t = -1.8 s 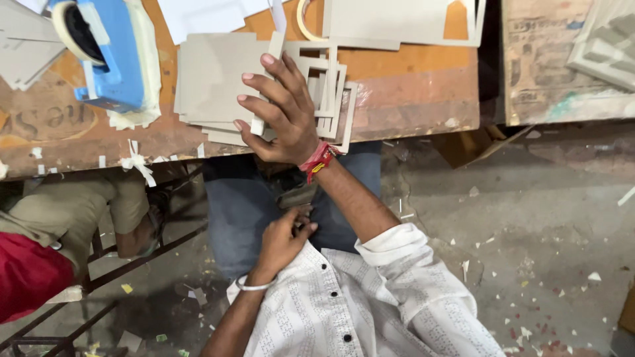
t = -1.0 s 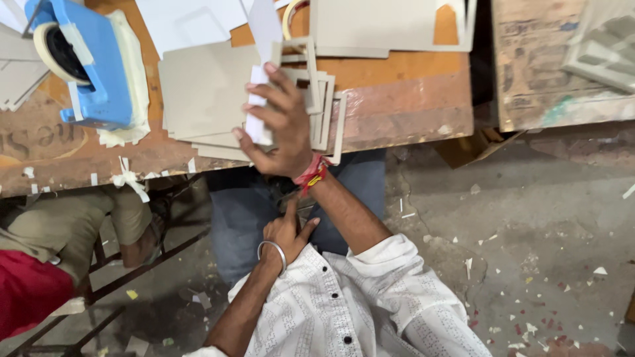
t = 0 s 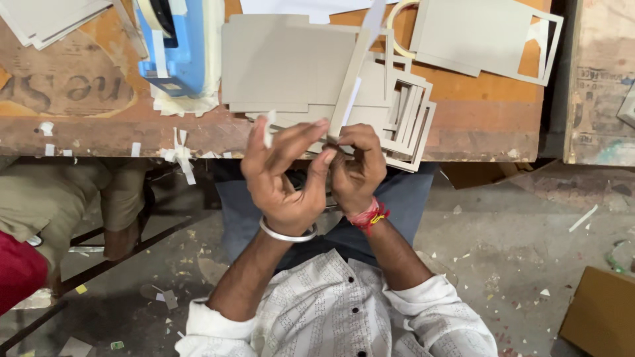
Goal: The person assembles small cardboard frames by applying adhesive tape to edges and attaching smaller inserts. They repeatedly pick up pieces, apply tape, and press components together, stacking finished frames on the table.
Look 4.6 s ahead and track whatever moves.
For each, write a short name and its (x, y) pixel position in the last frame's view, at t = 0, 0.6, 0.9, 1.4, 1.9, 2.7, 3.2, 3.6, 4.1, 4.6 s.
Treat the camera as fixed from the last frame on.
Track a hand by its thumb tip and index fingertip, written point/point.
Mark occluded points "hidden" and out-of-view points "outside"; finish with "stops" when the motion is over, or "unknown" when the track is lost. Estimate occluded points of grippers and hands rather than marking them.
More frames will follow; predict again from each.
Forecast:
grey and white folding cardboard frame with window: (352, 77) (363, 86) (365, 84) (353, 80) (354, 81) (369, 59) (368, 57) (317, 81) (314, 80) (327, 97)
small piece of white tape: (270, 127) (288, 121) (282, 116) (335, 154) (331, 137) hidden hidden hidden hidden hidden
left hand: (325, 153)/(265, 122) (339, 150)/(280, 110) (339, 150)/(275, 109) (331, 155)/(298, 102) (329, 140)/(289, 89) (328, 135)/(285, 76) (329, 120)/(312, 89) (283, 159)/(273, 144) (287, 170)/(284, 157) (296, 126)/(279, 94)
right hand: (334, 145)/(344, 140) (332, 152)/(345, 144) (334, 151)/(355, 134) (329, 144)/(339, 116) (331, 145)/(337, 117) (324, 142)/(341, 113) (325, 146)/(337, 111) (337, 150)/(341, 119) (392, 118)/(408, 83) (361, 103)/(370, 82)

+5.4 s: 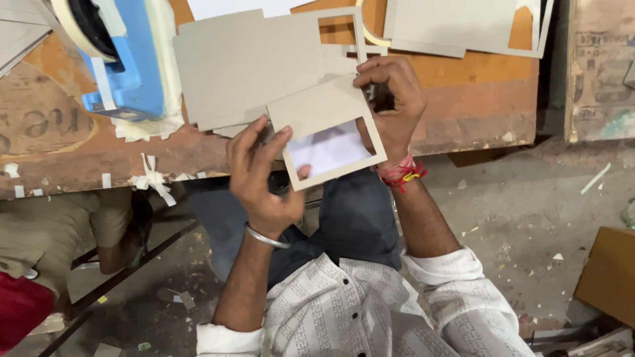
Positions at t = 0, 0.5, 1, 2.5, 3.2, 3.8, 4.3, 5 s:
grey and white folding cardboard frame with window: (325, 129) (321, 113) (314, 107) (310, 108) stops
left hand: (305, 160)/(286, 129) (320, 161)/(298, 125) (304, 150)/(293, 140) (299, 154)/(288, 144) (292, 151)/(286, 142) (88, 89)/(94, 93) (102, 114)/(102, 126) (96, 130)/(79, 134)
right hand: (350, 89)/(361, 81) (349, 151)/(352, 122) (347, 158)/(350, 143) (309, 158)/(294, 105) (312, 159)/(290, 108) stops

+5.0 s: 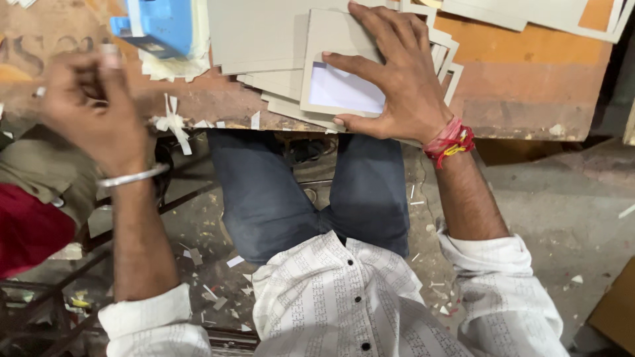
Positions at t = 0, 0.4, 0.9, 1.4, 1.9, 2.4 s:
grey and white folding cardboard frame with window: (344, 62) (345, 62) (345, 61) (343, 72) (345, 75) (348, 108)
small piece of white tape: (41, 92) (103, 101) (178, 112) (281, 116) (286, 114) (283, 139)
small piece of white tape: hidden hidden (219, 119) (318, 121) (319, 121) (326, 157)
left hand: (115, 51)/(97, 52) (116, 21)/(37, 0) (219, 115)/(175, 110) (317, 121)/(282, 114) (318, 125)/(285, 111) (313, 152)/(278, 126)
right hand: (343, 119)/(330, 57) (344, 120)/(331, 59) (345, 122)/(334, 63) (346, 128)/(330, 70) (349, 130)/(331, 72) (347, 172)/(334, 105)

